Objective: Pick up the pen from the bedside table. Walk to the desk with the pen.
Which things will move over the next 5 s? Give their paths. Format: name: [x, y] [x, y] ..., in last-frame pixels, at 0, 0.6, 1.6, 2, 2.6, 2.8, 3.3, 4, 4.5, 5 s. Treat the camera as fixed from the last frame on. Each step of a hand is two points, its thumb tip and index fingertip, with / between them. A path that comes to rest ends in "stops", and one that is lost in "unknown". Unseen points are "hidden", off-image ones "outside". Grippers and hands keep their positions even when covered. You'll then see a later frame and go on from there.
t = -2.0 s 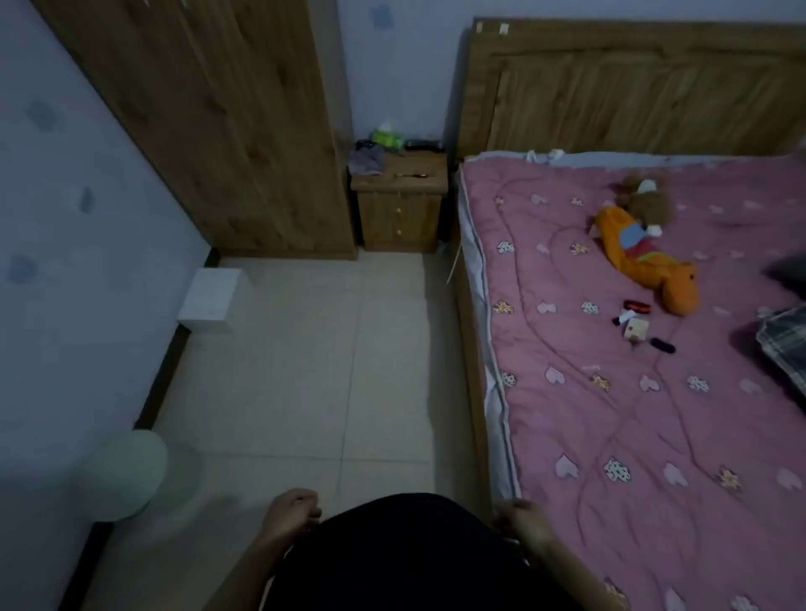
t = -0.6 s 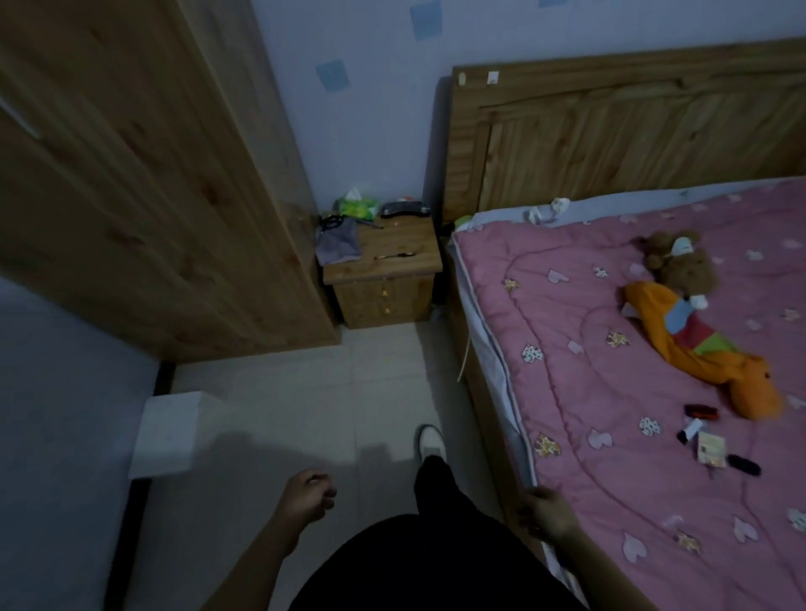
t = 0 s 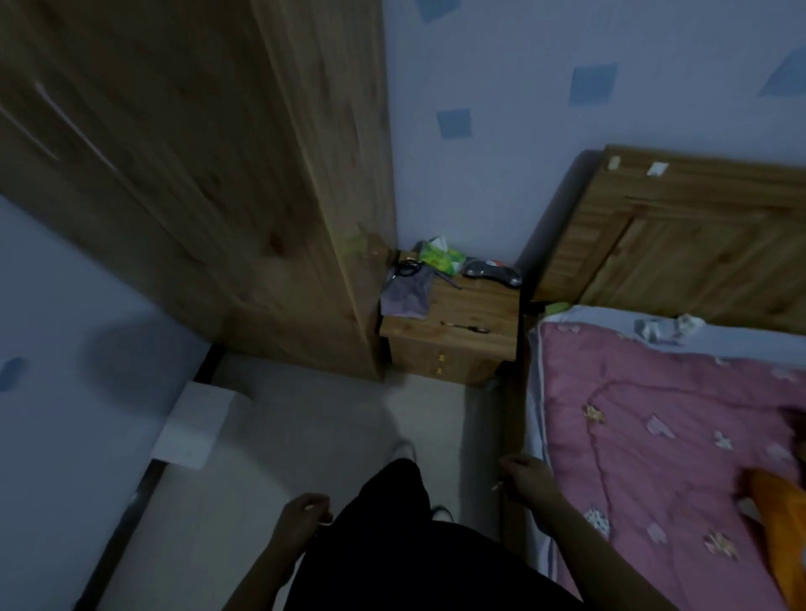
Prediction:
clear pen with black grip: [466, 328] [466, 328] [462, 325] [465, 327] [528, 285] [555, 291] [581, 406] outside outside outside
left hand: [325, 507]/[331, 510] [389, 327]/[391, 331] [433, 337]/[437, 335] [433, 334]/[438, 331] [446, 300]/[451, 299] [452, 292]/[456, 295] [456, 308]/[459, 311] [482, 510]/[478, 517] outside outside
right hand: [507, 471]/[499, 474] [510, 372]/[505, 372] [476, 330]/[476, 325] [476, 334]/[477, 329] [527, 290]/[519, 305] [557, 298]/[546, 314] [566, 407]/[547, 425] outside outside outside

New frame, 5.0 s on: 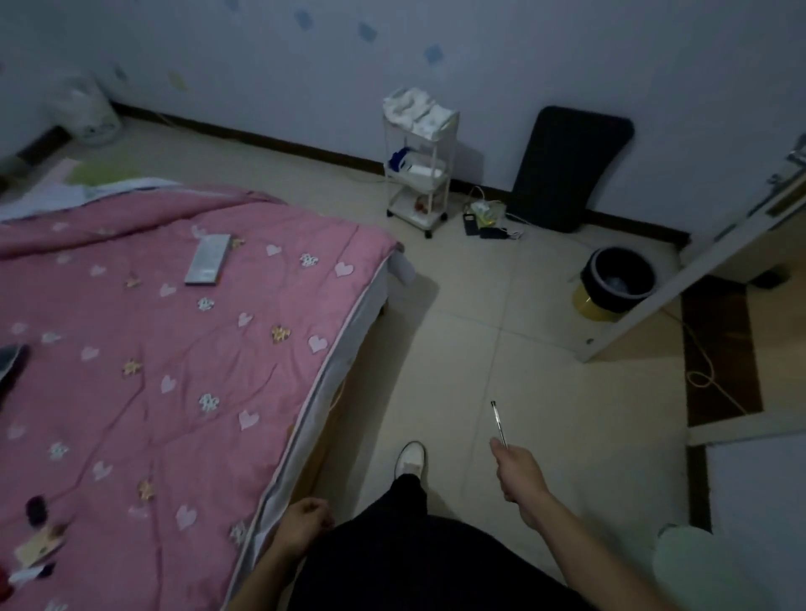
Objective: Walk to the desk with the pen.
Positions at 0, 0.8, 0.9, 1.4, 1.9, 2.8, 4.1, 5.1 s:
clear pen with black grip: [500, 427] [534, 265] [525, 228] [458, 135] [433, 104] [252, 33] [66, 21] outside
left hand: [324, 515]/[329, 524] [400, 260]/[409, 258] [401, 248]/[411, 245] [381, 198]/[386, 195] [332, 132]/[338, 128] [242, 104]/[243, 95] [68, 66]/[68, 67] outside
right hand: [493, 443]/[505, 463] [530, 284]/[537, 283] [523, 247]/[531, 244] [460, 150]/[467, 145] [438, 116]/[445, 107] [260, 44]/[264, 35] [79, 25]/[80, 19] outside

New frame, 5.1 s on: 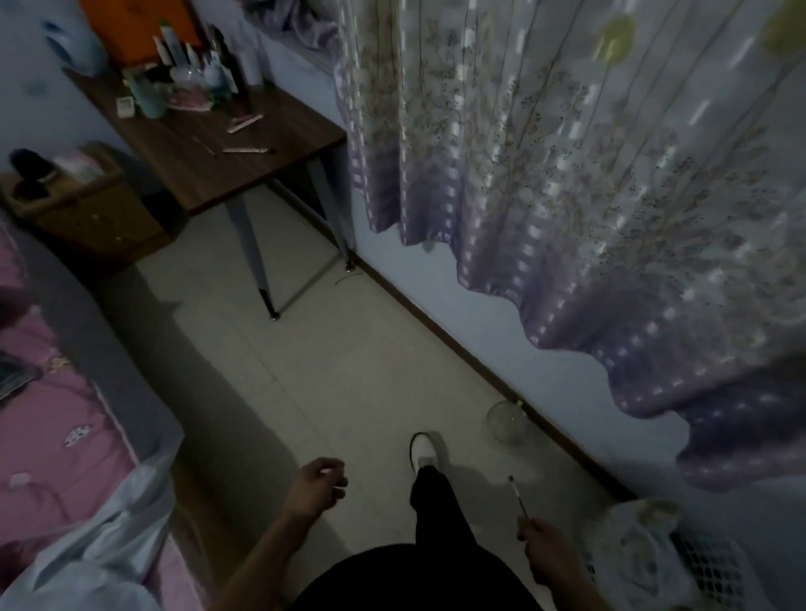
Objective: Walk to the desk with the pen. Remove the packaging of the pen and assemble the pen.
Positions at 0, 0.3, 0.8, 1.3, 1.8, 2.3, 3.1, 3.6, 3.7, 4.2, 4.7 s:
clear pen with black grip: [520, 501] [454, 359] [371, 257] [339, 196] [277, 155] [233, 146] [210, 145] [187, 94] [183, 86] [172, 53] [156, 28]
left hand: [338, 471]/[345, 471] [313, 411]/[320, 410] [266, 326]/[272, 327] [222, 217]/[227, 218] [209, 204]/[214, 208] [196, 177]/[200, 175] [201, 137]/[205, 147] [184, 93]/[187, 100] [184, 81]/[187, 90] [174, 48]/[181, 55] [155, 21]/[166, 33]
right hand: [521, 521]/[520, 548] [457, 372]/[459, 390] [378, 269]/[381, 274] [347, 210]/[346, 208] [285, 161]/[287, 166] [242, 150]/[245, 150] [217, 150]/[213, 146] [185, 79]/[189, 93] [180, 74]/[184, 88] [166, 45]/[171, 55] [157, 25]/[152, 20]

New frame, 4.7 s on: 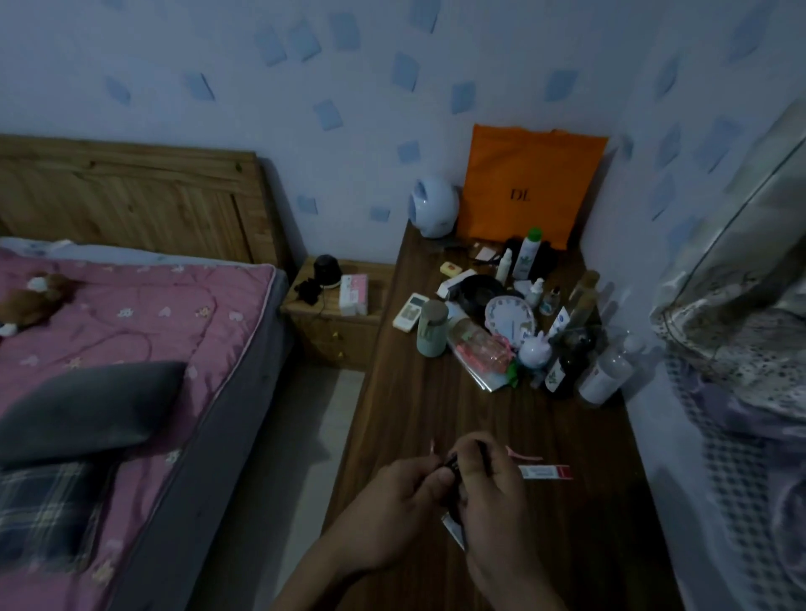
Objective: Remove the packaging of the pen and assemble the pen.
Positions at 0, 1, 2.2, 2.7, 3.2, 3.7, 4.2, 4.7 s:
clear pen with black grip: [443, 471] [369, 323] [436, 468] [450, 522] [453, 508] [467, 461] [481, 449] [488, 433]
small dark pen cap: hidden [504, 449] [498, 511] [505, 528] [512, 538] stops
left hand: [450, 465]/[454, 492] [365, 327]/[396, 336] [436, 471]/[450, 483] [455, 520]/[466, 530] [454, 509]/[467, 518] [469, 462]/[485, 475] [488, 448]/[504, 461] [493, 429]/[507, 454]
right hand: [458, 439]/[446, 460] [501, 424]/[493, 421] [498, 505]/[502, 493] [507, 524]/[509, 514] [507, 536]/[511, 524] [494, 453]/[490, 445] [492, 433]/[489, 434] [494, 419]/[502, 417]

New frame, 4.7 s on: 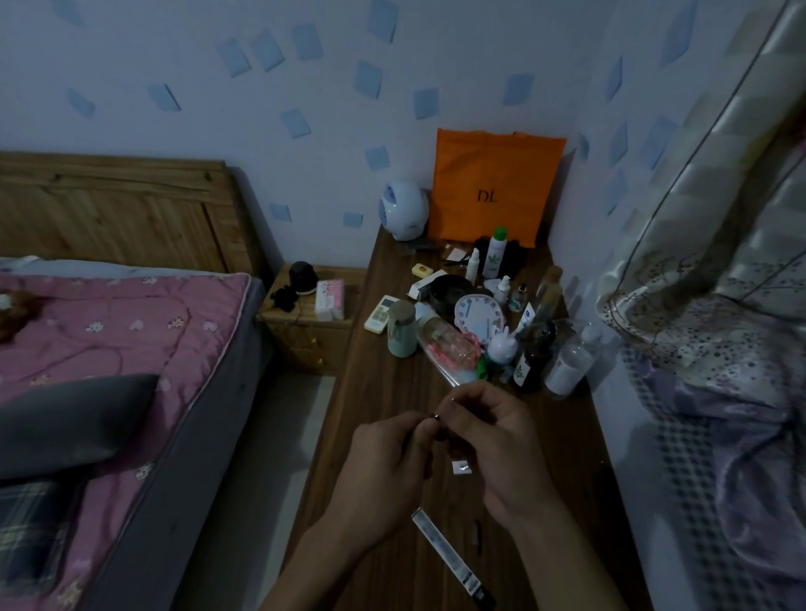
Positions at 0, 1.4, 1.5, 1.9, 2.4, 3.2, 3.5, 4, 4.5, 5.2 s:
clear pen with black grip: [428, 422] [426, 442] [426, 443] [436, 455] [435, 480] [446, 533] [452, 535] [456, 536] [468, 523] [450, 508]
left hand: [433, 417]/[447, 441] [427, 438]/[445, 453] [428, 439]/[445, 455] [436, 457]/[449, 471] [436, 483]/[448, 493] [451, 532]/[458, 544] [456, 537]/[466, 547] [458, 536]/[467, 550] [470, 529]/[489, 532] [451, 509]/[463, 521]
right hand: [433, 408]/[441, 405] [430, 425]/[427, 414] [429, 428]/[427, 426] [462, 431]/[455, 421] [492, 484]/[492, 478] [491, 544]/[492, 536] [487, 549]/[489, 539] [487, 546]/[491, 529] [480, 513]/[472, 501] [473, 475]/[465, 477]

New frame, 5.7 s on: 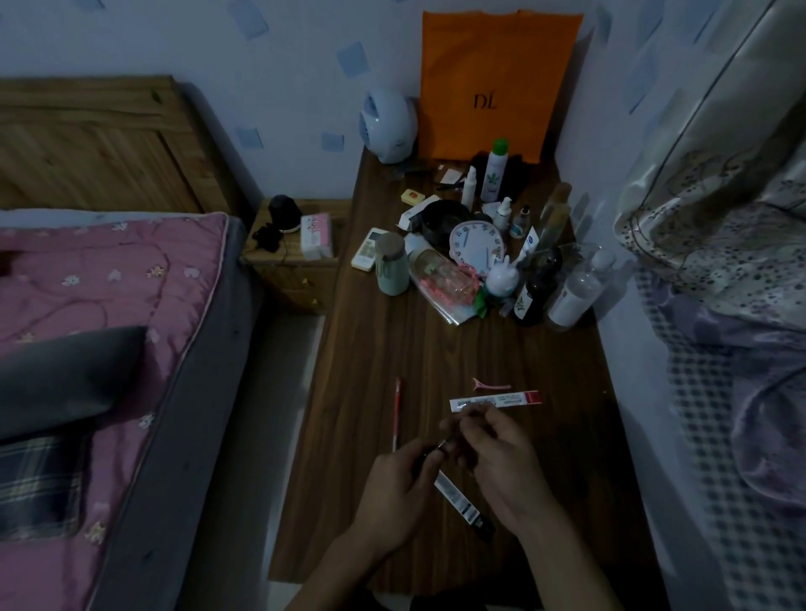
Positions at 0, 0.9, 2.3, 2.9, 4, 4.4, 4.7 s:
clear pen with black grip: [431, 454] [423, 465] [408, 506] [405, 517] [401, 541] stops
thin pen ink refill: [447, 440] [506, 431] [512, 481] [498, 472] stops
black and white refill packet: [455, 496] [455, 496] [455, 496] [455, 496] [422, 488] [425, 461] [430, 449]
left hand: [439, 451]/[453, 458] [435, 461]/[443, 474] [415, 480]/[421, 502] [409, 491]/[399, 497] [420, 466]/[433, 471] [436, 458]/[446, 473] [439, 449]/[444, 467]
right hand: [460, 420]/[448, 418] [500, 435]/[494, 434] [504, 471]/[508, 464] [487, 489]/[486, 484] [421, 511]/[422, 504] [440, 448]/[441, 423] [451, 427]/[448, 404]

